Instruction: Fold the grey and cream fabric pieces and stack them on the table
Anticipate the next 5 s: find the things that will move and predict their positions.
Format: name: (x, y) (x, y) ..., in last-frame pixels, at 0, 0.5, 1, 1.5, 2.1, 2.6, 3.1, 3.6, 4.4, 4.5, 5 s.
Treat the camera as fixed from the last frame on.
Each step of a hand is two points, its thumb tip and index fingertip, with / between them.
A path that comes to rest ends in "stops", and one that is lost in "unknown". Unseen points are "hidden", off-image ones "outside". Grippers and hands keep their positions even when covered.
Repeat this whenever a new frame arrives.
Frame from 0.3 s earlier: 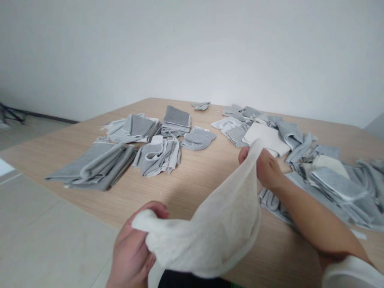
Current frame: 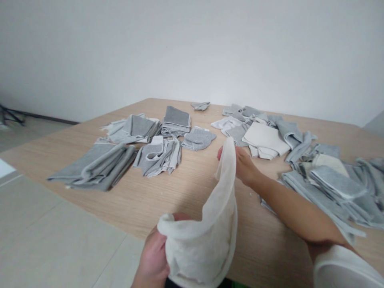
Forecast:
small cream fabric piece with white trim: (210, 236) (213, 230) (216, 225) (212, 225) (201, 218) (199, 222) (197, 219) (195, 218) (198, 214) (200, 215) (202, 213)
right hand: (222, 147)/(219, 159) (219, 192)/(226, 222) (231, 203)/(221, 208) (220, 230)/(209, 226) (236, 208)/(236, 224) (241, 214)/(241, 226) (240, 204)/(244, 211) (236, 194)/(242, 205) (244, 199)/(236, 199) (243, 198)/(241, 202) (238, 190)/(244, 194)

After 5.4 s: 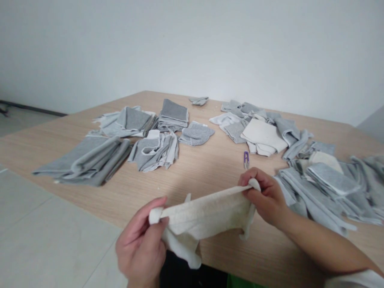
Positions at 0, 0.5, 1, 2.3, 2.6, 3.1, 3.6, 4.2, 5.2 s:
small cream fabric piece with white trim: (205, 215) (204, 219) (202, 223) (201, 224) (200, 222) (199, 220) (196, 220) (197, 211) (189, 183)
left hand: (166, 213)/(154, 204) (155, 225)/(146, 228) (152, 222)/(142, 235) (140, 236)/(140, 235) (141, 230)/(136, 231) (138, 221)/(130, 220) (135, 219)/(124, 219) (146, 209)/(135, 205) (149, 222)/(131, 226)
right hand: (242, 190)/(244, 188) (250, 187)/(250, 191) (246, 194)/(255, 191) (257, 181)/(257, 181) (255, 178)/(256, 177) (254, 181)/(259, 179) (256, 182)/(259, 181) (249, 174)/(249, 168) (233, 151)/(227, 145)

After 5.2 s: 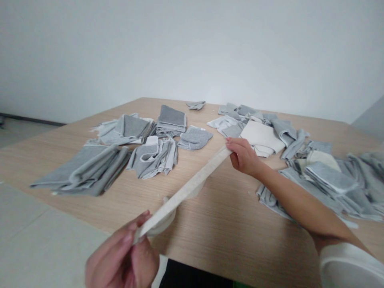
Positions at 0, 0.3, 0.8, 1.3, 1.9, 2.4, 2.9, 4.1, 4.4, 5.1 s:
small cream fabric piece with white trim: (189, 189) (204, 194) (210, 199) (214, 199) (214, 203) (214, 203) (214, 203) (222, 216) (222, 212) (223, 200)
left hand: (150, 231)/(132, 236) (188, 250)/(198, 242) (235, 257)/(244, 245) (245, 254)/(250, 239) (247, 254)/(254, 241) (222, 247)/(227, 240) (223, 241)/(226, 238) (195, 244)/(202, 229) (190, 225)/(179, 206) (199, 198)/(180, 179)
right hand: (231, 154)/(225, 149) (229, 158)/(224, 159) (225, 165)/(224, 166) (240, 177)/(229, 168) (214, 219)/(205, 196) (217, 215)/(205, 198) (241, 281)/(222, 232) (255, 250)/(239, 235) (253, 228)/(244, 236) (239, 196)/(240, 192)

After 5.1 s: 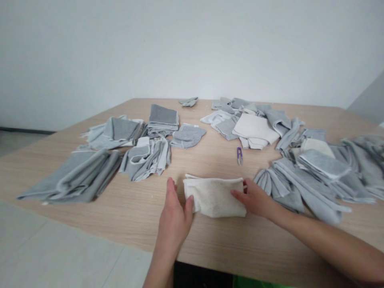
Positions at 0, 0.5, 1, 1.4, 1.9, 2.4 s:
small cream fabric piece with white trim: (216, 197) (216, 197) (211, 195) (198, 177) (191, 164) hidden
left hand: (191, 197)/(170, 179) (188, 195)/(183, 179) (205, 214)/(205, 199) (202, 219)/(203, 202) (200, 220)/(201, 204) (199, 220)/(200, 205)
right hand: (232, 191)/(234, 187) (238, 198)/(245, 190) (218, 217)/(214, 198) (211, 181)/(205, 178) (195, 170)/(195, 164) unknown

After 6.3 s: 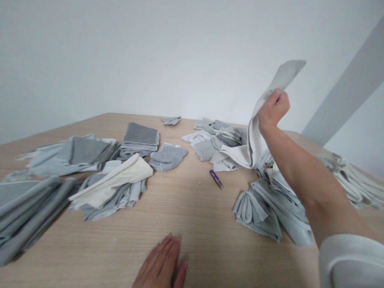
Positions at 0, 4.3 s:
large cream fabric panel: (259, 124) (202, 192)
right hand: (281, 88)/(266, 96) (204, 122)/(201, 121)

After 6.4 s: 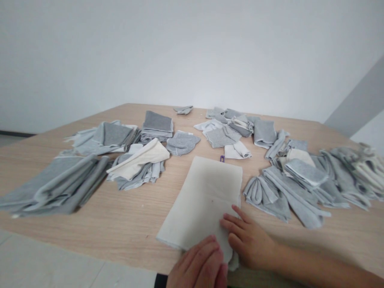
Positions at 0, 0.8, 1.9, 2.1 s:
left hand: (216, 264)/(223, 254) (207, 237)/(207, 217) stops
right hand: (232, 243)/(230, 246) (212, 171)/(213, 160) (212, 160)/(212, 157) (210, 165)/(209, 163)

